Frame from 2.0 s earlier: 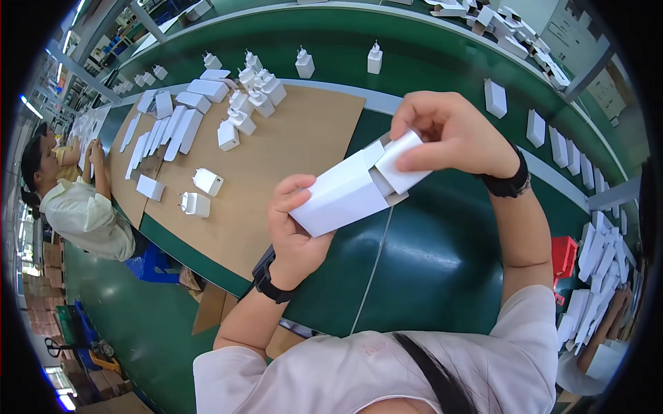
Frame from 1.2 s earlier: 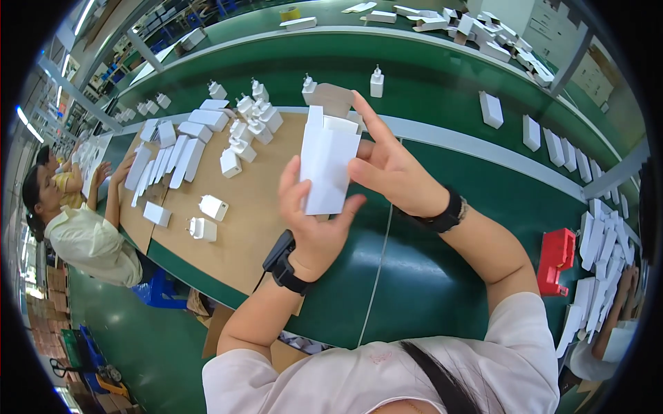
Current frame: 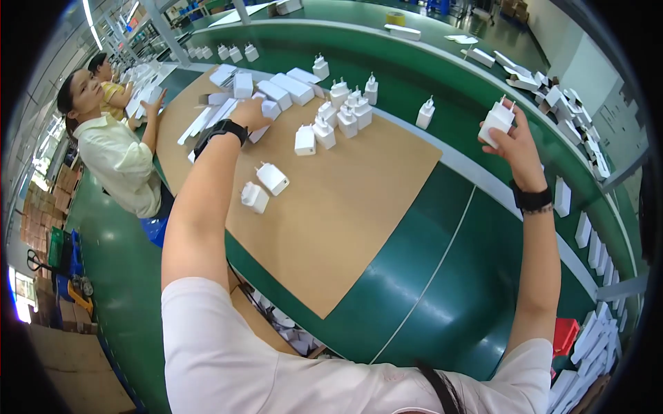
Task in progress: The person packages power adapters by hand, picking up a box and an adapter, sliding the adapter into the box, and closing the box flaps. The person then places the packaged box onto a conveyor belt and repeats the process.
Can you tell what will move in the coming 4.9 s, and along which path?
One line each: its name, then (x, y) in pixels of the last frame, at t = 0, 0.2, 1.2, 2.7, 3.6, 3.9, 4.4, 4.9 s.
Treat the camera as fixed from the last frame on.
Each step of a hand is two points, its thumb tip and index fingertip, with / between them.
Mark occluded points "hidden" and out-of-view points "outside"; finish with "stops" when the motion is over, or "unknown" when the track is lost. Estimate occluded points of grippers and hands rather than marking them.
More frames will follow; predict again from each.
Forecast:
white cardboard box: (264, 114) (271, 117) (382, 170) (373, 171) (372, 187) (374, 190) (371, 190) (369, 185)
white power adapter: (496, 123) (509, 128) (488, 193) hidden hidden hidden hidden hidden
left hand: (269, 114)/(260, 102) (273, 116)/(265, 105) (357, 206)/(327, 147) (370, 204)/(333, 181) (379, 183)/(370, 154) (381, 193)/(363, 161) (380, 190)/(359, 161) (379, 191)/(356, 157)
right hand: (495, 128)/(502, 101) (507, 132)/(515, 101) (498, 211)/(493, 169) (429, 155)/(439, 141) (388, 169)/(383, 169) (392, 165)/(382, 154) (390, 169)/(380, 159) (394, 166)/(379, 152)

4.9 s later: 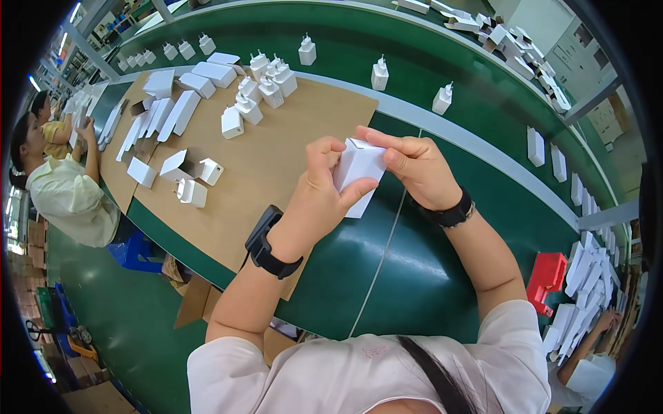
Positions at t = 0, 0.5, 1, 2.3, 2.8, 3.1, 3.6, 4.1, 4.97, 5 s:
white cardboard box: (359, 177) (354, 172) (350, 154) (356, 159) (369, 163) (438, 209) (536, 141) (529, 126) stops
white cardboard box: (177, 166) (177, 166) (177, 166) (177, 166) (177, 166) (177, 166) (172, 162) (168, 159) (385, 146) (383, 147)
white power adapter: (442, 99) (442, 99) (442, 99) (442, 99) (442, 99) (442, 99) (442, 99) (501, 106) (455, 132) (455, 129)
left hand: (372, 182)/(336, 145) (368, 181)/(327, 140) (363, 176)/(319, 133) (368, 169)/(321, 129) (369, 172)/(333, 131) (405, 202)/(380, 150) (218, 143)/(205, 113) (163, 175)/(162, 148) (383, 162)/(382, 128) (383, 165)/(382, 131)
right hand: (388, 151)/(364, 134) (381, 153)/(364, 143) (379, 140)/(366, 127) (371, 160)/(363, 138) (374, 166)/(361, 140) (410, 175)/(393, 138) (536, 127)/(529, 124) (488, 130)/(493, 103) (450, 154)/(445, 128) (447, 154)/(441, 127)

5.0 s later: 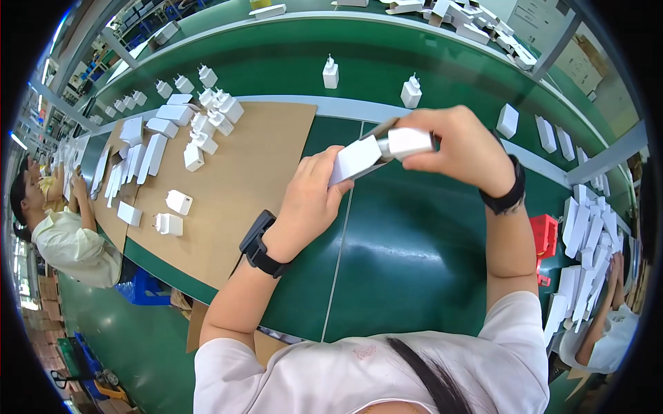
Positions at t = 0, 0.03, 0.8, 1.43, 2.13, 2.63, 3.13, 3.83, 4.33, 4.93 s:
white cardboard box: (357, 159) (356, 160) (350, 145) (515, 119) stops
white power adapter: (408, 143) (408, 139) (327, 149) hidden hidden hidden hidden hidden hidden hidden
bunch of white cardboard boxes: (145, 160) (145, 160) (145, 160) (145, 160) (145, 160) (118, 173) (117, 159) (385, 204) stops
white cardboard box: hidden hidden hidden hidden hidden hidden hidden (461, 189) (478, 159) (351, 96)
left hand: (347, 183)/(338, 148) (347, 186)/(339, 151) (329, 178)/(319, 149) (126, 162)/(108, 161) (118, 167)/(108, 178) (130, 158)/(133, 168) (112, 181)/(112, 172) (339, 169)/(321, 138) (419, 143)/(406, 119) (351, 130)/(360, 108)
right hand: (416, 163)/(406, 135) (413, 163)/(401, 135) (361, 152)/(365, 71) (520, 79)/(522, 72) (145, 166)/(157, 143) (131, 148)/(155, 139) (127, 165)/(147, 134) (476, 153)/(488, 126) (468, 175)/(465, 128) (491, 109)/(516, 89)

